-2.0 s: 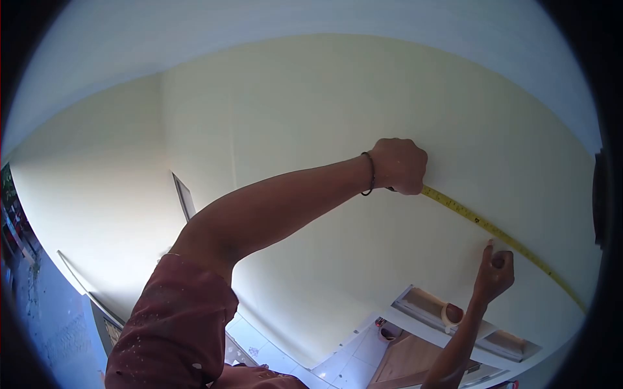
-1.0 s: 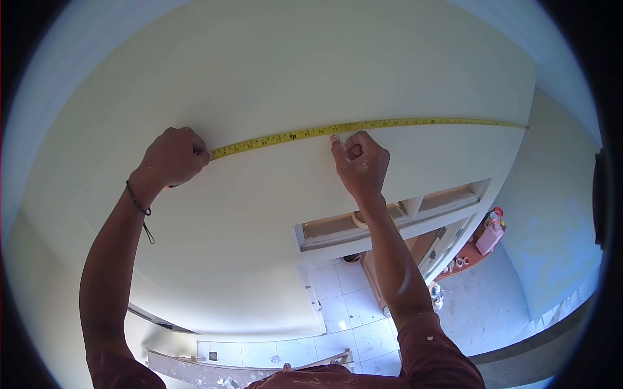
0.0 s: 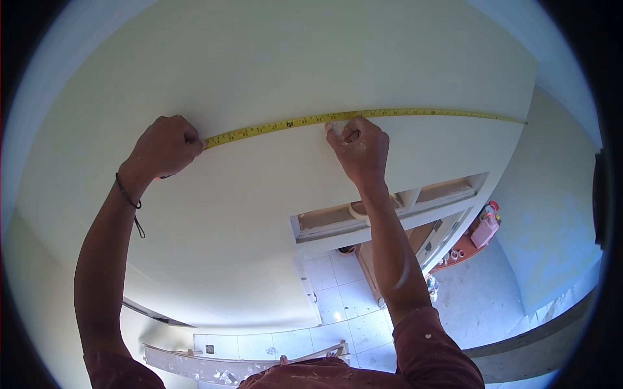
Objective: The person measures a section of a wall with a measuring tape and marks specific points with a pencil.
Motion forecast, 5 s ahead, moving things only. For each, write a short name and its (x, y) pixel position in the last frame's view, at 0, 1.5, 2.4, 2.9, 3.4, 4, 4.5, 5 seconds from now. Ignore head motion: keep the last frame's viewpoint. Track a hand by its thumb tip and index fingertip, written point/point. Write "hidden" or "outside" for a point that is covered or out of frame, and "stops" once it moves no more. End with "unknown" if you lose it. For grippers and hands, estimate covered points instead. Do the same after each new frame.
yellow tape measure with orange and black case: (319, 119) (218, 206) (165, 189) (106, 203) (105, 203) (135, 189) (227, 188) (375, 138)
left hand: (197, 144)/(185, 158) (61, 277)/(60, 279) (54, 249)/(52, 261) (64, 231)/(61, 232) (64, 233)/(64, 231) (71, 226)/(64, 230) (71, 231)/(71, 236) (209, 167)/(199, 175)
right hand: (329, 130)/(347, 140) (338, 157)/(325, 157) (322, 137)/(320, 138) (332, 124)/(335, 127) (331, 126)/(327, 129) (316, 126)/(318, 133) (453, 153)/(443, 156) (508, 133)/(501, 134)

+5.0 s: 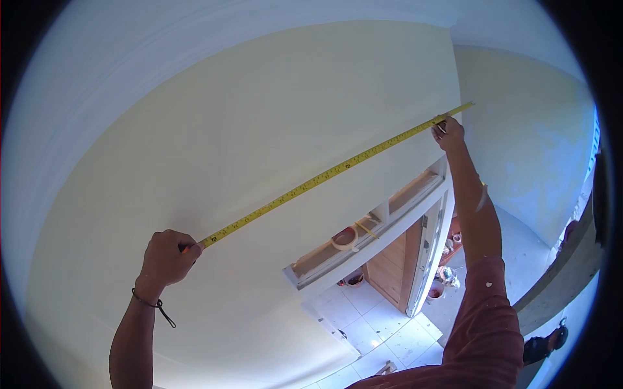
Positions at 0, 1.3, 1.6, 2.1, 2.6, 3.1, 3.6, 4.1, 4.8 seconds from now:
yellow tape measure with orange and black case: (321, 179) (326, 168) (326, 169) (323, 163) (319, 166) (319, 170) (317, 171) (290, 187) (290, 187)
yellow pencil: (366, 230) (366, 230) (366, 230) (366, 230) (366, 228) (386, 242) (380, 189) (337, 176) (334, 170)
left hand: (198, 248)/(192, 257) (235, 219)/(227, 233) (232, 220)/(227, 232) stops
right hand: (444, 111)/(438, 116) (434, 101)/(435, 111) (434, 101)/(434, 110) (436, 125)/(432, 132) (372, 233)/(371, 217) (404, 245)/(401, 239) (360, 197)/(357, 190) (310, 180)/(310, 176) (309, 178)/(309, 174)

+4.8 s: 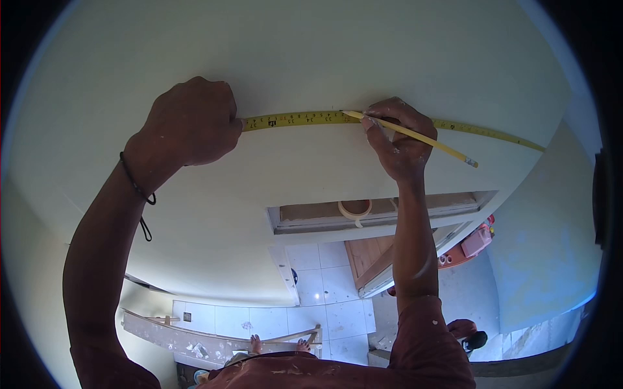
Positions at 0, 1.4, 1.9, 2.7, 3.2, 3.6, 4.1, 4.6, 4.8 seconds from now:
yellow tape measure with orange and black case: (333, 117) (332, 117) (333, 117) (342, 117) (433, 129) (442, 152) (476, 21) outside outside
yellow pencil: (412, 134) (412, 133) (412, 131) (437, 137) (545, 176) (561, 188) (572, 95) (581, 110) hidden
left hand: (223, 122)/(216, 131) (225, 121)/(215, 132) (222, 122)/(215, 133) (227, 124)/(217, 133) (226, 131)/(209, 145) (189, 161)/(181, 179) outside/(161, 10) outside outside
right hand: (367, 120)/(369, 116) (367, 119)/(370, 116) (365, 118)/(369, 115) (376, 118)/(374, 112) (517, 149)/(511, 151) (533, 162)/(532, 164) (550, 77)/(550, 81) (577, 92)/(576, 90) (536, 23)/(526, 10)

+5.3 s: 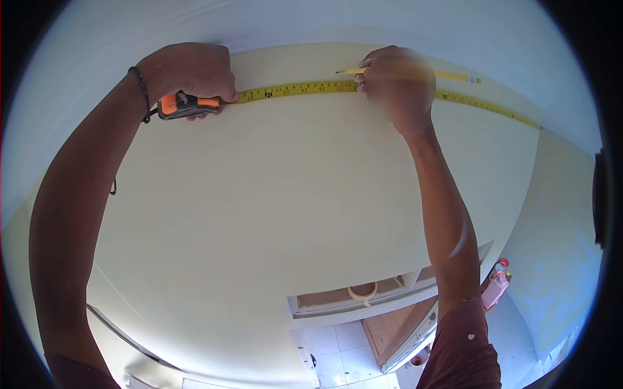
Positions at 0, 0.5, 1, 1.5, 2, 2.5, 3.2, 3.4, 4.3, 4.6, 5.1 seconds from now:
yellow tape measure with orange and black case: (331, 87) (325, 89) (327, 89) (328, 89) (371, 104) (389, 305) (400, 290) (401, 288) (298, 305) (262, 377) (261, 387)
yellow pencil: (414, 73) (401, 75) (400, 74) (401, 74) (493, 215) (492, 280) (493, 242) (492, 240) (373, 326) outside outside
left hand: (218, 98)/(208, 104) (219, 103)/(211, 110) (226, 100)/(207, 113) (227, 100)/(207, 113) (232, 121)/(213, 137) (282, 322)/(271, 327) (285, 327)/(275, 333) (287, 324)/(278, 331) (255, 304)/(246, 305) (226, 349)/(221, 337) (223, 344)/(219, 344)
right hand: (368, 66)/(364, 67) (358, 74)/(355, 77) (357, 74)/(355, 79) (356, 73)/(354, 77) (492, 183)/(488, 173) (484, 273)/(479, 275) (487, 238)/(487, 238) (488, 235)/(488, 236) (351, 332)/(343, 332) outside outside

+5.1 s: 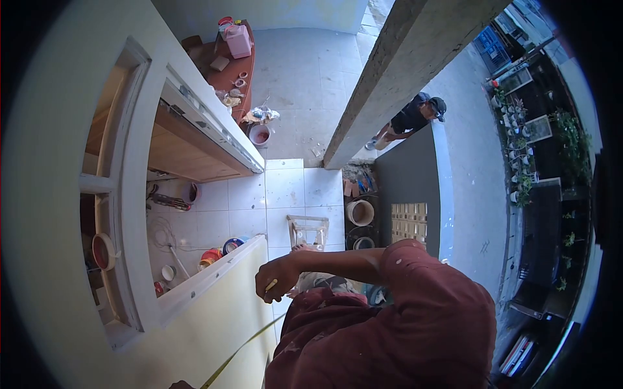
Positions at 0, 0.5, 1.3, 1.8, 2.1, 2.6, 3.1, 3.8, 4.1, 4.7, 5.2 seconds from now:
yellow tape measure with orange and black case: (234, 355) (226, 288) (258, 317) outside outside outside outside (215, 204) (144, 218) (71, 234) (62, 280)
yellow pencil: (271, 285) (272, 241) (265, 185) (235, 336) outside (220, 385) (203, 387) (344, 21) (246, 14) (121, 58) (113, 81)
left hand: outside outside outside outside outside outside outside (187, 336)/(183, 324) (147, 355)/(149, 353) (120, 384)/(128, 387) (108, 381)/(115, 385)
right hand: (269, 302)/(275, 302) (259, 258)/(266, 268) (247, 208)/(247, 205) (223, 333)/(225, 331) outside outside/(208, 380) (195, 388)/(196, 380) (298, 15)/(293, 15) (215, 19)/(211, 18) (102, 66)/(100, 71) (95, 82)/(93, 86)

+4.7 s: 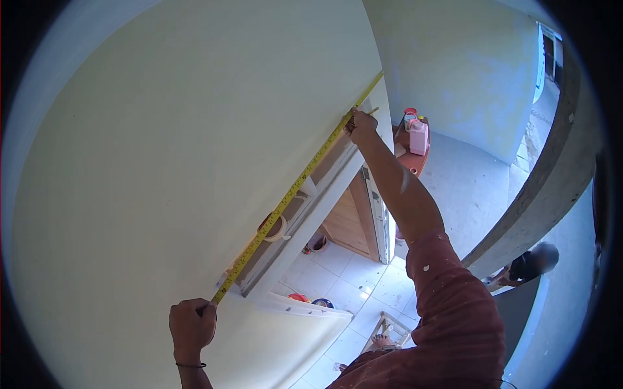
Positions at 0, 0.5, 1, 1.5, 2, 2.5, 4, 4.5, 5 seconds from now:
yellow tape measure with orange and black case: (289, 195) (254, 211) (267, 308) (311, 374) (327, 318) (320, 263) (258, 211) (233, 239) (224, 248)
yellow pencil: (369, 114) (368, 130) (344, 298) (384, 335) (395, 271) hidden hidden (265, 226) (259, 222)
left hand: (211, 305)/(211, 313) (193, 294)/(193, 301) (221, 350)/(216, 355) outside (254, 387)/outside (242, 370)/(241, 373) (196, 288)/(197, 293) stops
right hand: (353, 109)/(350, 110) (354, 119)/(349, 120) (321, 280)/(315, 276) (372, 335)/(374, 338) (385, 262)/(379, 273) (385, 146)/(383, 150) (364, 92)/(359, 100) (250, 239)/(239, 235) (239, 236)/(235, 232)

